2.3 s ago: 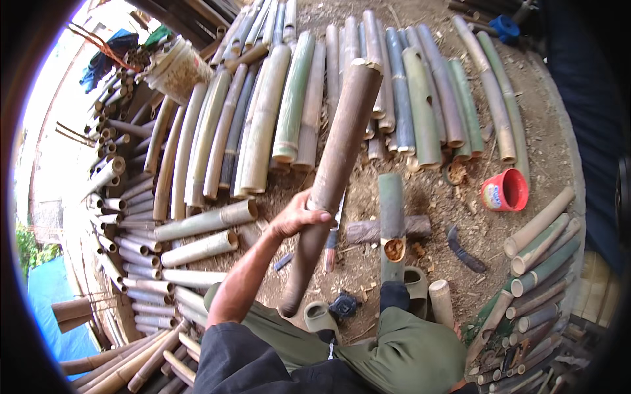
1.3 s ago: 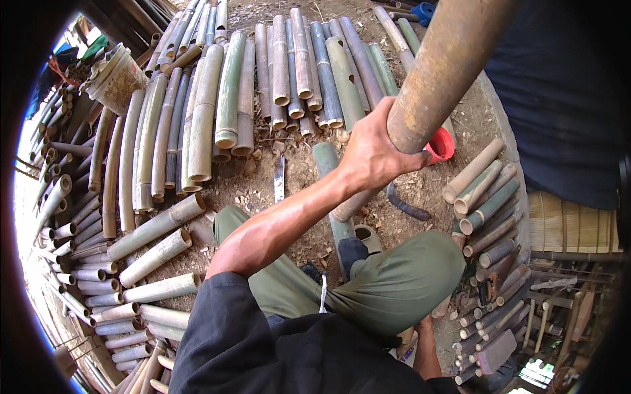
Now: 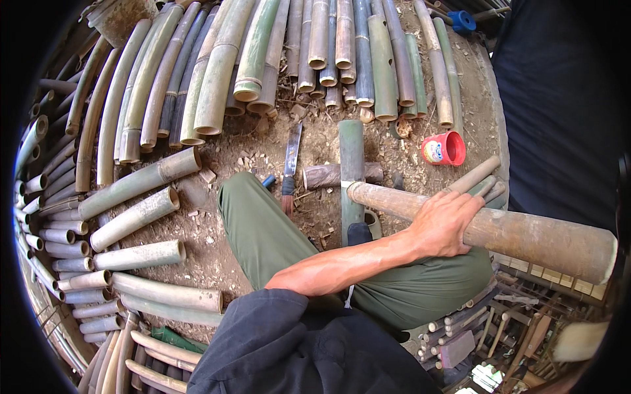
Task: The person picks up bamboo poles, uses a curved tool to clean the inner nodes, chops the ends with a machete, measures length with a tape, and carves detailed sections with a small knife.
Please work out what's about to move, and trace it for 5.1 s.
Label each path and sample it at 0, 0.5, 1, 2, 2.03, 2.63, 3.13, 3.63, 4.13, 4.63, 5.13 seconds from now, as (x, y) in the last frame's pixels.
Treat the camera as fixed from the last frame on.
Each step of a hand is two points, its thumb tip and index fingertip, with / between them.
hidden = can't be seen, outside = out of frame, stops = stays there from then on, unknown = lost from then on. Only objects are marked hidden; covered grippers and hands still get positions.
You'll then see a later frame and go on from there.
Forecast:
brown bamboo tube: (473, 227) (475, 227) (475, 227) (502, 231) (500, 231) (495, 222) (474, 218) (420, 211) (406, 214) (410, 214) (402, 208)
short pale bamboo piece with a brown end: hidden (575, 334) (573, 327) (400, 239) stops
curved carving knife with a dark handle: hidden hidden hidden (400, 195) (400, 194) (359, 227) (404, 191) (397, 186) stops
left hand: (465, 246)/(480, 203) (460, 245)/(477, 204) (457, 243)/(472, 203) (447, 255)/(453, 198) (445, 255)/(452, 198) (462, 249)/(460, 213) (433, 256)/(446, 195) (376, 203)/(375, 174) (365, 203)/(371, 187) (371, 198)/(375, 177) (383, 161)/(376, 135)

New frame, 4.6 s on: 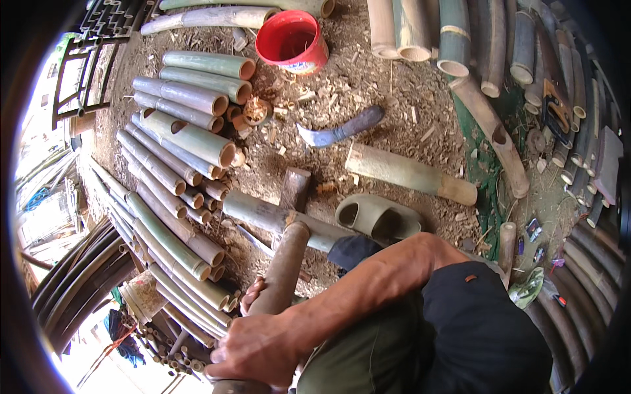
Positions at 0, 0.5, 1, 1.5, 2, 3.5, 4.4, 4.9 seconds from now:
brown bamboo tube: (270, 305) (274, 284) (453, 63) (443, 24) (442, 60) stops
grey-green bamboo tube with carved holes: (291, 223) (291, 223) (291, 223) (310, 221) (323, 213) (320, 213) (316, 221) (317, 220)
curved carving knife with a dark handle: (341, 131) (341, 131) (341, 131) (341, 131) (347, 126) (292, 196) (298, 239) (337, 256)
left hand: (252, 313)/(242, 285) (217, 297)/(207, 267) (342, 301)/(324, 232) (338, 239)/(328, 245) (339, 219)/(327, 220) (317, 206)/(316, 221) (325, 232)/(312, 220) (324, 233)/(317, 219)
right hand: (261, 376)/(224, 363) (255, 371)/(203, 342) (403, 197)/(416, 147) (444, 82)/(446, 56) (368, 120)/(361, 96) (277, 188)/(279, 182) (309, 252)/(300, 243) (356, 276)/(344, 272)

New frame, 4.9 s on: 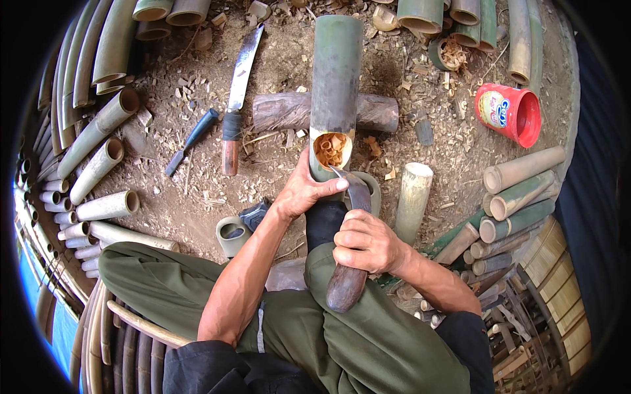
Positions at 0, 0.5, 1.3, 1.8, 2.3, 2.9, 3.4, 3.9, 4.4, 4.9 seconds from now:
grey-green bamboo tube with carved holes: (331, 150) (330, 150) (332, 148) (334, 150) (336, 149) (337, 145) (339, 149) (338, 150) (334, 144) (334, 136)
curved carving knife with a dark handle: (355, 231) (362, 220) (421, 154) (400, 163) (384, 133) (346, 223) (341, 216) (380, 120) (452, 126) (449, 143)
left hand: (348, 185)/(326, 144) (359, 173)/(322, 148) (365, 160)/(317, 146) (342, 173)/(323, 147) (342, 148)/(329, 152) (332, 179)/(328, 152) (332, 167)/(330, 156) (334, 170)/(328, 150) (346, 184)/(333, 138) (334, 167)/(315, 148)
right hand: (342, 264)/(341, 252) (353, 243)/(350, 239) (426, 137)/(433, 133) (396, 154)/(409, 141) (382, 111)/(389, 109) (338, 252)/(331, 243) (336, 243)/(330, 237) (369, 98)/(376, 95) (442, 135)/(448, 110) (402, 232)/(424, 217)

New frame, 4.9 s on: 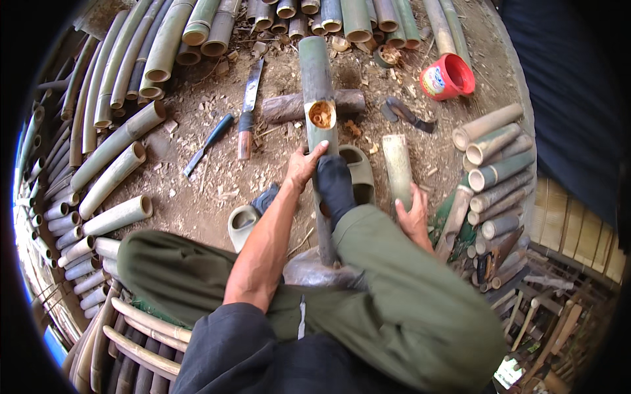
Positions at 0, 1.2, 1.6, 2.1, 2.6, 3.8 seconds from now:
grey-green bamboo tube with carved holes: (322, 143) (527, 98) (479, 51) (475, 49) (554, 68) (506, 214)
short dark wooden log: (314, 105) (314, 105) (314, 105) (314, 105) (314, 105) (295, 109)
left hand: (326, 146)/(309, 149) (527, 50)/(542, 79) (429, 143)/(418, 148) (358, 136)/(347, 126) (449, 82)/(455, 13) (271, 136)/(264, 99)

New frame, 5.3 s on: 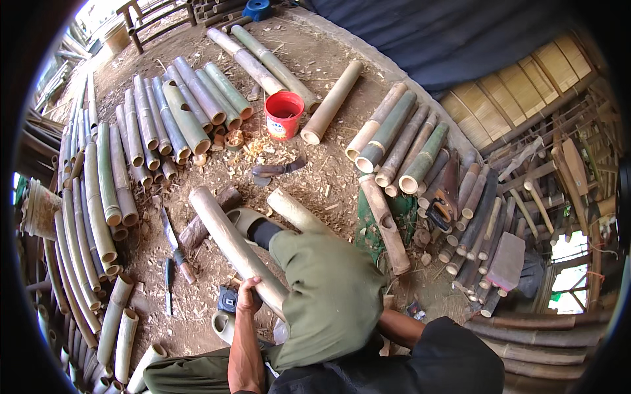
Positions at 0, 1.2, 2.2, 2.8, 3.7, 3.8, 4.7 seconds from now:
machete with a wooden handle: (175, 244) (175, 244) (175, 244) (178, 245) (272, 133) (283, 129) (226, 178)
pale grey-green bamboo tube: (240, 253) (246, 256) (253, 255) (255, 243) (244, 249) (244, 251) (254, 250)
left hand: (255, 279)/(261, 269) (268, 264)/(263, 264) (273, 275)/(264, 269) (201, 258)/(193, 265) (209, 215)/(205, 222) (213, 213)/(208, 220) (210, 208)/(210, 223)
right hand: (310, 304)/(315, 286) (301, 305)/(300, 271) (296, 310)/(296, 294) (264, 276)/(268, 256) (283, 171)/(288, 157) (296, 164)/(298, 150) (242, 171)/(260, 161)

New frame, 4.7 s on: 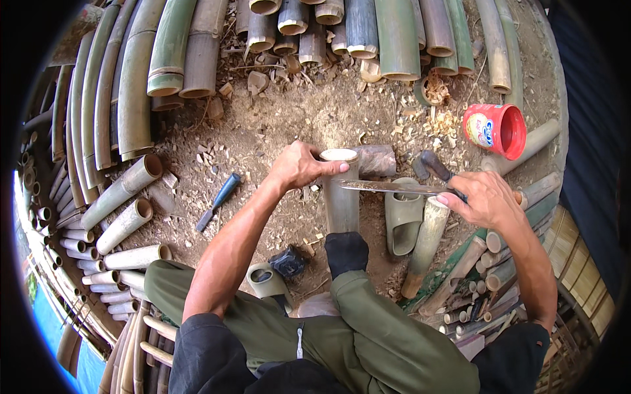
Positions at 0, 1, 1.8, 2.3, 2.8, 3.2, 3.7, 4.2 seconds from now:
machete with a wooden handle: (419, 189) (560, 199) (450, 194) (389, 166) stops
pale grey-green bamboo tube: (342, 209) (336, 204) (331, 188) (336, 187) (328, 191) (336, 193) (337, 192) (351, 191)
light green bamboo tube with two holes: (397, 35) (397, 35) (397, 35) (397, 35) outside outside stops
long pinkish-brown bamboo pole: (328, 12) (328, 12) (328, 12) (328, 12) (328, 12) (328, 12) (328, 12) outside
left hand: (346, 169)/(321, 164) (357, 156)/(350, 146) (357, 202)/(334, 184) (356, 206)/(343, 187) (354, 211)/(339, 190) (357, 211)/(342, 190) (356, 213)/(340, 191) (365, 213)/(351, 187)
right hand: (442, 198)/(462, 195) (559, 212)/(559, 202) (425, 224)/(446, 206) (388, 172)/(420, 148) (388, 34)/(411, 33) (426, 40)/(451, 38) (362, 51)/(354, 28) (350, 12)/outside

